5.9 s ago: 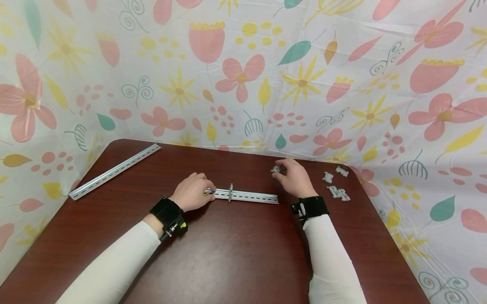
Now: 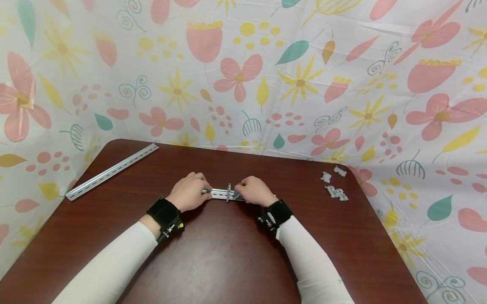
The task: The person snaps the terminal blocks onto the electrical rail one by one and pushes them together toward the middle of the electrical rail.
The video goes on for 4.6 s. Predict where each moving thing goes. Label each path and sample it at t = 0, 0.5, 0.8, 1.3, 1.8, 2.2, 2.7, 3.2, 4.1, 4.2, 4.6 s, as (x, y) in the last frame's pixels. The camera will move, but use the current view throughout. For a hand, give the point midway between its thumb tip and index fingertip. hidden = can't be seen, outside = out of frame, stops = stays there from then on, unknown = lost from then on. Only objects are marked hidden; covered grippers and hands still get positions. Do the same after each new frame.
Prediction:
right hand: (249, 192) (249, 191) (246, 192) (246, 194) (244, 195) (244, 195) (252, 187) (281, 173) (317, 172) (319, 173) (331, 175)

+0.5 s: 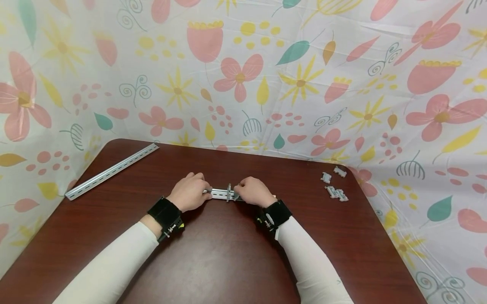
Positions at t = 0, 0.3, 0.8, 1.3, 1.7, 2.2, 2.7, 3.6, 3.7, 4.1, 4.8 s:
right hand: (249, 191) (246, 192) (246, 194) (244, 195) (244, 195) (252, 187) (281, 173) (317, 173) (319, 173) (331, 175) (341, 181)

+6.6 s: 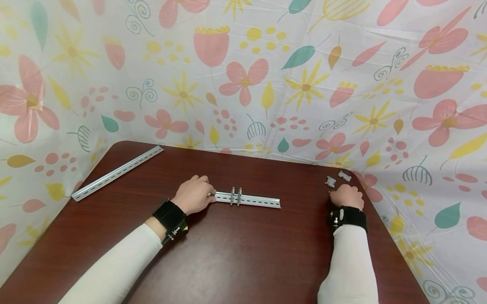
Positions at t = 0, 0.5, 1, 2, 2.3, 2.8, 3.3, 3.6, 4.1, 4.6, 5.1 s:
gray terminal block: hidden hidden hidden (302, 174) (289, 169) (271, 172) (259, 174) (254, 177) (241, 184) (233, 190) (232, 191)
left hand: (222, 199) (222, 200) (222, 199) (222, 200) (222, 200) (222, 200) (222, 198) (222, 193) (232, 186) (235, 192) (235, 193)
right hand: (345, 194) (344, 192) (343, 192) (310, 175) (296, 171) (278, 174) (266, 177) (260, 180) (246, 186) (239, 191) (238, 192)

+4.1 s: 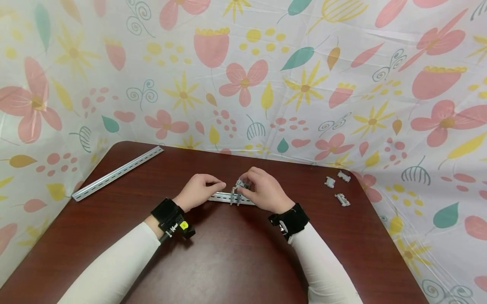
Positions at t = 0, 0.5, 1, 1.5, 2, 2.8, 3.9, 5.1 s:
gray terminal block: (241, 184) (233, 190) (232, 190) (228, 179) (231, 180) (234, 186) (249, 190) (247, 196)
left hand: (232, 186) (235, 192) (235, 193) (231, 182) (234, 183) (239, 189) (223, 196) (221, 198)
right hand: (246, 186) (239, 191) (238, 192) (245, 182) (241, 182) (244, 188) (262, 189) (259, 195)

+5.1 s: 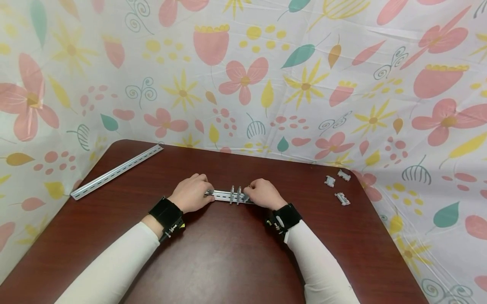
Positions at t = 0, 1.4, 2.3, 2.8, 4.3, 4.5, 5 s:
left hand: (221, 197) (220, 198) (220, 199) (220, 197) (241, 201) stops
right hand: (259, 194) (255, 198) (252, 197) (252, 196) (250, 199) stops

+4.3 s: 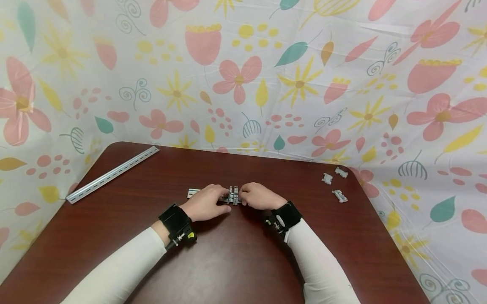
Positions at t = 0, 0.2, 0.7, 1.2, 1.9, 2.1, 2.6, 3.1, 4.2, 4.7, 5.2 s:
short slotted metal rail: (233, 198) (233, 198) (233, 198) (233, 198) (233, 198) (233, 198) (233, 198) (233, 198) (233, 176) (233, 168) (234, 164)
gray terminal block: (231, 195) (232, 195) (232, 195) (232, 195) (232, 195) (232, 195) (232, 195) (232, 195) (233, 173) (233, 165) (233, 162)
gray terminal block: (235, 196) (234, 196) (234, 196) (234, 196) (234, 196) (234, 196) (234, 196) (234, 195) (235, 173) (235, 165) (235, 162)
gray terminal block: (237, 196) (236, 196) (236, 196) (236, 196) (236, 196) (236, 196) (236, 196) (237, 195) (237, 173) (236, 165) (236, 162)
left hand: (237, 201) (238, 202) (239, 203) (238, 203) (237, 203) (235, 203) (207, 188) (203, 195) (207, 171) (209, 164) (209, 160)
right hand: (247, 198) (247, 199) (247, 200) (248, 200) (248, 200) (252, 195) (270, 193) (271, 203) (268, 180) (268, 172) (268, 168)

